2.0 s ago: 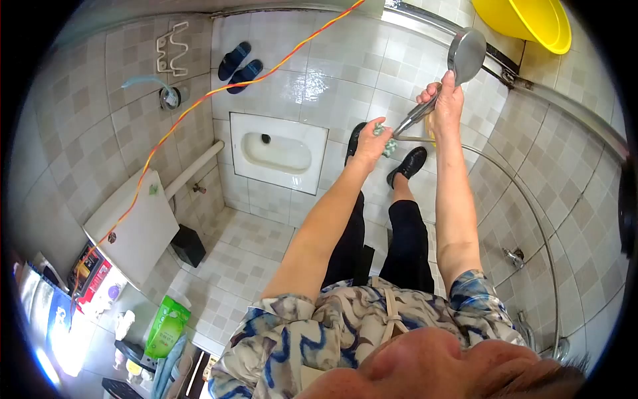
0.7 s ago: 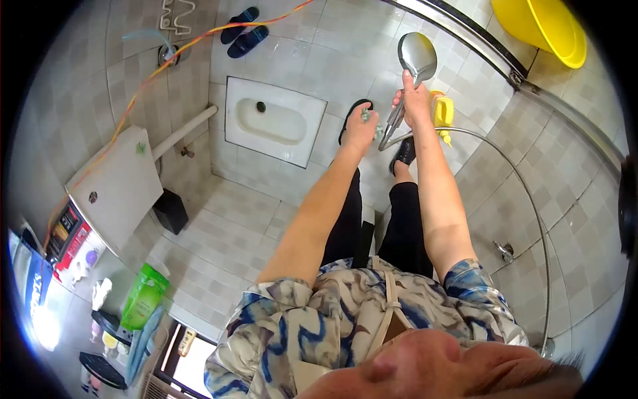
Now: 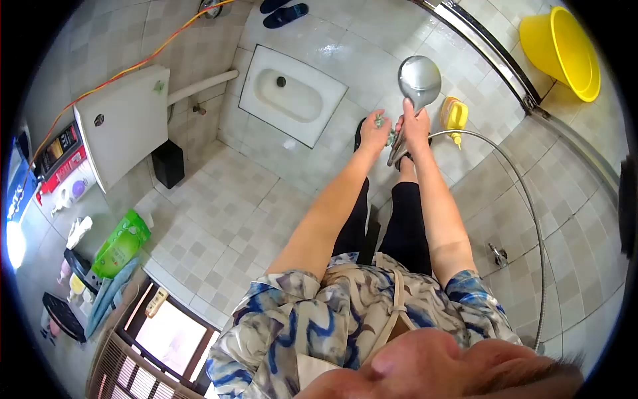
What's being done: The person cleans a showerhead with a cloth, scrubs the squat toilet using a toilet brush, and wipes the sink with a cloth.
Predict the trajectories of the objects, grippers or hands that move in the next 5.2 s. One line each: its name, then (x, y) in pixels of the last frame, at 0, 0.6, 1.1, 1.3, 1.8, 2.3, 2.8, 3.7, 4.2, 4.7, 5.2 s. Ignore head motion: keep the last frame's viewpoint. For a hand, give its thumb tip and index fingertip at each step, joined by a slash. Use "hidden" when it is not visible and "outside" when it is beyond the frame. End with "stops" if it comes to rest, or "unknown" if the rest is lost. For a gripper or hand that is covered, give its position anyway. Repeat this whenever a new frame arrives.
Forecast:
chrome handheld showerhead: (418, 90) (325, 79) (300, 65) (280, 86) (268, 99) (272, 102) (386, 72) (526, 169) (525, 139) (514, 103) (518, 94)
small green patterned cloth: (386, 130) (315, 120) (297, 113) (283, 115) (252, 120) (271, 133) (319, 123) (390, 128) (378, 124) (356, 122) (346, 126)
left hand: (389, 122)/(383, 113) (323, 116)/(321, 111) (298, 102)/(306, 108) (289, 110)/(299, 116) (258, 113)/(252, 110) (247, 112)/(261, 117) (318, 107)/(323, 96) (409, 111)/(408, 110) (394, 104)/(394, 102) (368, 99)/(369, 98) (357, 103)/(357, 103)
right hand: (406, 100)/(406, 109) (313, 102)/(321, 105) (295, 86)/(306, 90) (278, 111)/(292, 108) (269, 123)/(282, 116) (275, 129)/(294, 120) (370, 91)/(384, 97) (531, 165)/(522, 158) (527, 134)/(518, 132) (514, 96)/(505, 95) (518, 89)/(507, 89)

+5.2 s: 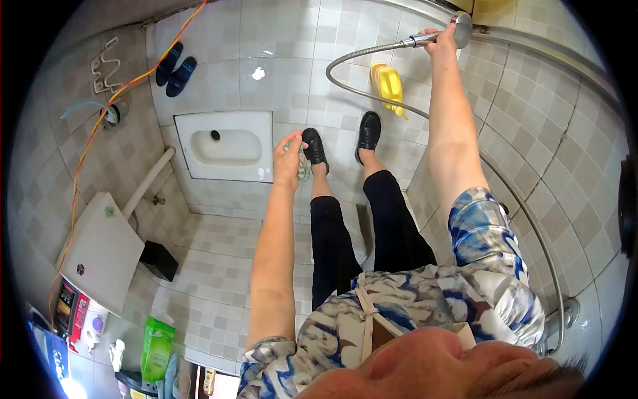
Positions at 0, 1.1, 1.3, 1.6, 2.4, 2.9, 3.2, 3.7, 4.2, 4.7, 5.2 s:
chrome handheld showerhead: (455, 32) (387, 18) (408, 30) (389, 31) (362, 56) (304, 85) (310, 80) (295, 106) (311, 115) (262, 163) (262, 123)
small green patterned cloth: (302, 164) (293, 174) (296, 177) (295, 179) (299, 172) (311, 163) (309, 164) (309, 163) (309, 176) (309, 179) (309, 169)
left hand: (300, 136)/(301, 134) (289, 146)/(292, 142) (292, 149)/(294, 146) (291, 152)/(292, 148) (297, 144)/(298, 141) (314, 135)/(313, 132) (310, 138)/(310, 135) (307, 135)/(309, 134) (301, 153)/(303, 150) (296, 159)/(296, 155) (291, 133)/(300, 136)
right hand: (452, 27)/(441, 32) (381, 17)/(369, 24) (404, 28)/(388, 32) (387, 29)/(371, 37) (353, 67)/(349, 81) (303, 111)/(315, 114) (309, 104)/(319, 108) (301, 132)/(312, 128) (318, 140)/(330, 135) (286, 178)/(284, 161) (280, 151)/(299, 133)

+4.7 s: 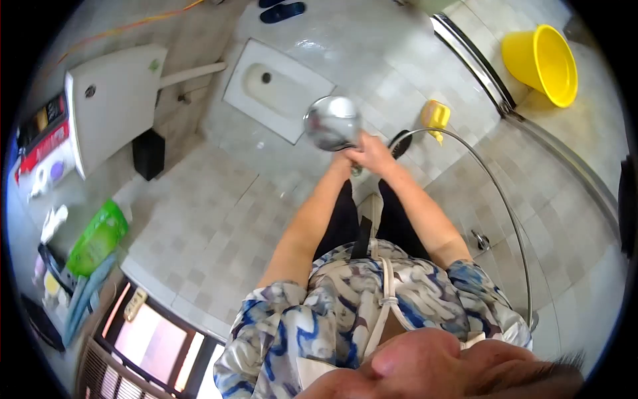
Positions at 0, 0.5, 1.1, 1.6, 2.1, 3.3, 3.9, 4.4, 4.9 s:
chrome handheld showerhead: (335, 127) (378, 96) (491, 119) (516, 122) (501, 89) (488, 204) (442, 182) (403, 185) (376, 237)
small green patterned cloth: (356, 169) (369, 158) (391, 153) (415, 150) (382, 95) hidden (390, 152) (393, 145) (390, 202)
left hand: (359, 145)/(357, 143) (376, 121)/(379, 129) (407, 126)/(407, 130) (440, 139)/(435, 148) (412, 95)/(409, 99) (406, 209)/(409, 203) (393, 168)/(391, 162) (397, 161)/(398, 154) (398, 219)/(397, 213)
right hand: (347, 152)/(352, 139) (375, 125)/(392, 124) (464, 119)/(470, 132) (482, 111)/(484, 126) (461, 71)/(460, 84) (465, 175)/(459, 181) (421, 163)/(413, 170) (387, 168)/(376, 173) (368, 217)/(355, 214)

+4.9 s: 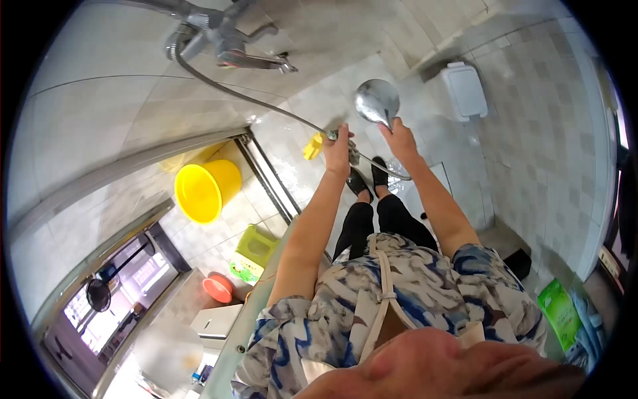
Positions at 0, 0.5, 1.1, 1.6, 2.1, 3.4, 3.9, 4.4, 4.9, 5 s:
chrome handheld showerhead: (379, 106) (353, 88) (271, 107) (64, 200) (65, 78) outside stops
small green patterned cloth: (347, 149) (263, 81) (289, 177) (188, 199) (107, 133) (266, 99) (434, 127) (446, 174) (400, 139) (401, 118)
chrome faucet lever: (254, 62) (251, 77) hidden hidden hidden (364, 95) stops
left hand: (345, 127)/(345, 128) (277, 70)/(271, 74) (313, 166)/(298, 140) (201, 186)/(196, 175) (110, 115)/(121, 98) (294, 81)/(299, 78) (443, 138)/(442, 126) (429, 153)/(423, 153) (374, 93)/(381, 67) (378, 89)/(390, 62)
right hand: (380, 125)/(393, 127) (353, 109)/(364, 118) (287, 118)/(285, 119) (141, 164)/(148, 151) (128, 123)/(122, 84) (364, 128)/(383, 105) (446, 126)/(436, 120) (463, 170)/(450, 174) (407, 130)/(410, 127) (405, 114)/(409, 110)

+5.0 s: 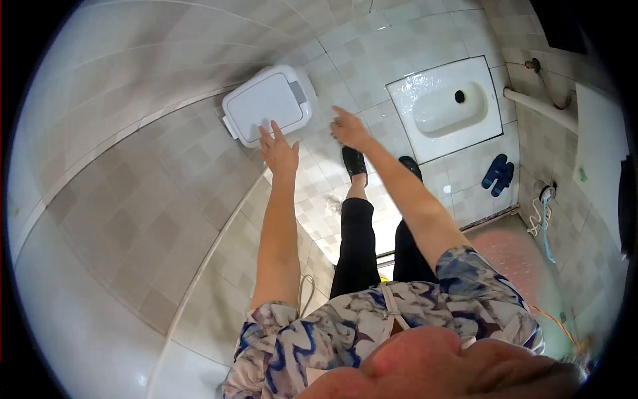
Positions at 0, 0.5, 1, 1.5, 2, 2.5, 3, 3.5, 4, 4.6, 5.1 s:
small green patterned cloth: (336, 130) (298, 107) (366, 124) (437, 107) (536, 145) (533, 156) (468, 139) (389, 128) (318, 126) (314, 121) (319, 144)
light blue toilet brush: (546, 221) (546, 221) (546, 221) (546, 221) (546, 221) (563, 199) (476, 112) (320, 85) (286, 82) (305, 116) (289, 123)
white lidded pedal bin: (268, 105) (261, 94) (264, 100) (249, 97) stops
left hand: (296, 143)/(270, 124) (292, 120)/(264, 106) (318, 124)/(288, 114) (447, 98)/(445, 97) (536, 132)/(534, 150) (539, 161)/(542, 155) (425, 110)/(433, 127) (295, 119)/(311, 124) (302, 114)/(313, 120) (298, 111)/(307, 114) (303, 135)/(313, 139)
right hand: (331, 128)/(334, 109) (298, 111)/(307, 87) (359, 120)/(365, 111) (492, 131)/(498, 120) (551, 169)/(553, 168) (554, 210)/(554, 211) (471, 144)/(473, 134) (356, 88)/(348, 79) (313, 79)/(305, 72) (353, 98)/(344, 91) (328, 106)/(310, 102)

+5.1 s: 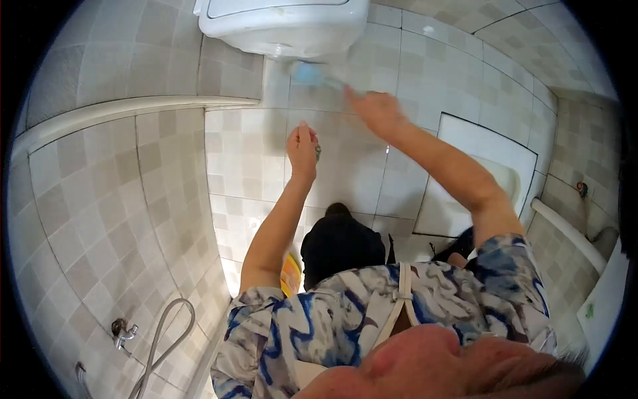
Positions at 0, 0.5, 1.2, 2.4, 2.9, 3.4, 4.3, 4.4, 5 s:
small green patterned cloth: (317, 151) (334, 144) (356, 124) (487, 152) (488, 147) (490, 147) (479, 145) (475, 143) (494, 149)
light blue toilet brush: (334, 84) (357, 91) (494, 163) (559, 181) (558, 179) (527, 215) (499, 216) stops
left hand: (303, 124)/(313, 139) (327, 115)/(332, 131) (361, 95)/(357, 114) (503, 137)/(495, 144) (504, 132)/(495, 139) (508, 131)/(498, 138) (499, 128)/(489, 134) (495, 125)/(485, 131) (514, 130)/(504, 136)
right hand: (368, 109)/(349, 86) (397, 122)/(375, 97) (499, 199)/(496, 176) (548, 195)/(550, 184) (545, 193)/(548, 179) (513, 231)/(514, 218) (489, 216)/(487, 213) (487, 211)/(485, 208) (485, 215)/(483, 213)

